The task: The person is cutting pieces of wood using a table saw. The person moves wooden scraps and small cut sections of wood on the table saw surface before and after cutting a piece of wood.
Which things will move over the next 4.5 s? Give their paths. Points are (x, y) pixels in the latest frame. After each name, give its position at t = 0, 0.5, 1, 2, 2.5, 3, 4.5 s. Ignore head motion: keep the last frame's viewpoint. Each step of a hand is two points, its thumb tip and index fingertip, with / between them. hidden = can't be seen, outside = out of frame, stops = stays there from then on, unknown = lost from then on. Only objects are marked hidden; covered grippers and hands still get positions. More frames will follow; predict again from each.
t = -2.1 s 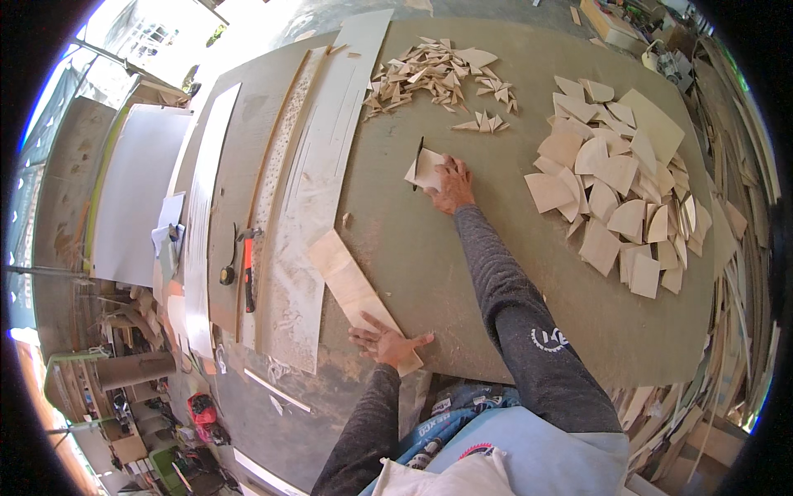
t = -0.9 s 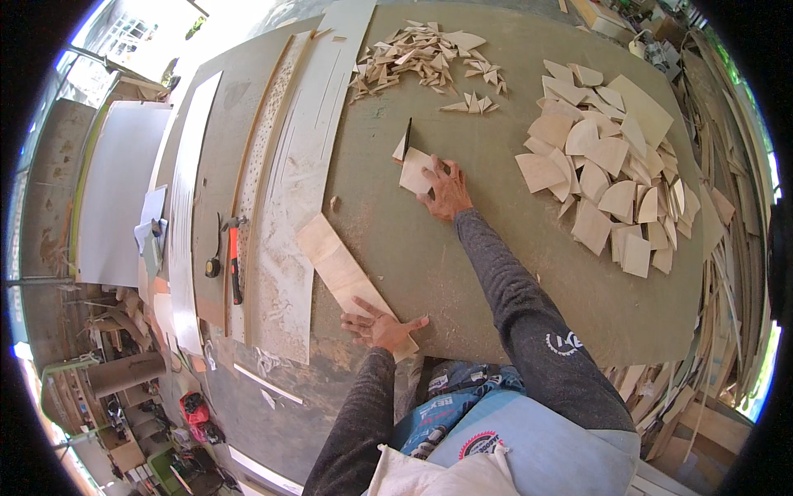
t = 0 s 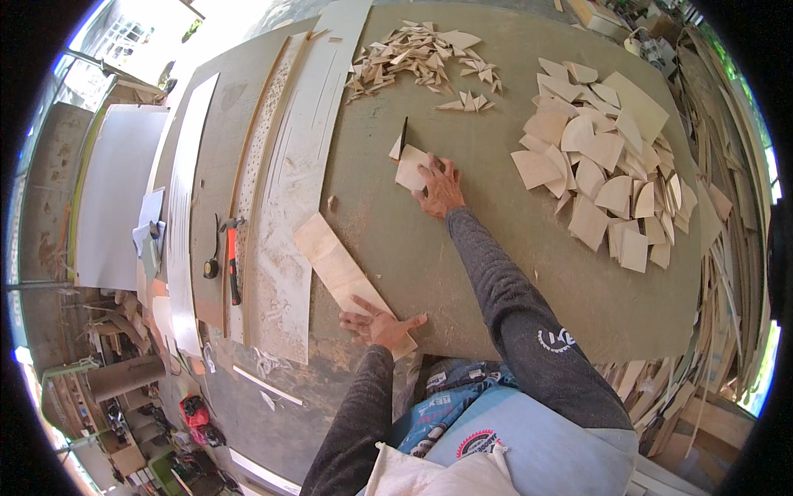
small pale plywood piece: (414, 169) (414, 169) (414, 165) (410, 168) (413, 167) (412, 167) (417, 145)
right hand: (417, 195)/(421, 169) (417, 193)/(421, 166) (416, 189)/(421, 162) (413, 192)/(420, 166) (417, 191)/(420, 166) (420, 184)/(417, 166) (423, 162)/(422, 147)

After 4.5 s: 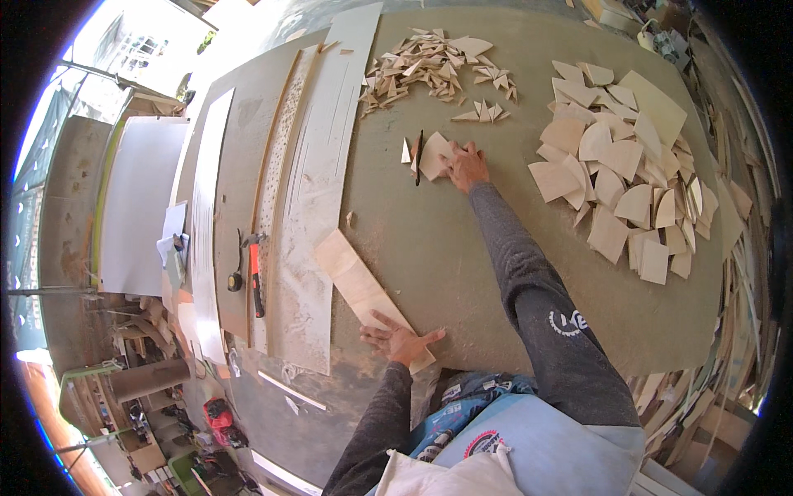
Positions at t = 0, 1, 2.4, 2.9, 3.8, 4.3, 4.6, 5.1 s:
small pale plywood piece: (436, 156) (435, 175) (434, 175) (433, 174) (434, 170) stops
right hand: (442, 174)/(441, 158) (444, 192)/(437, 177) (438, 195)/(437, 179) (441, 192)/(438, 178) (439, 188)/(437, 173) stops

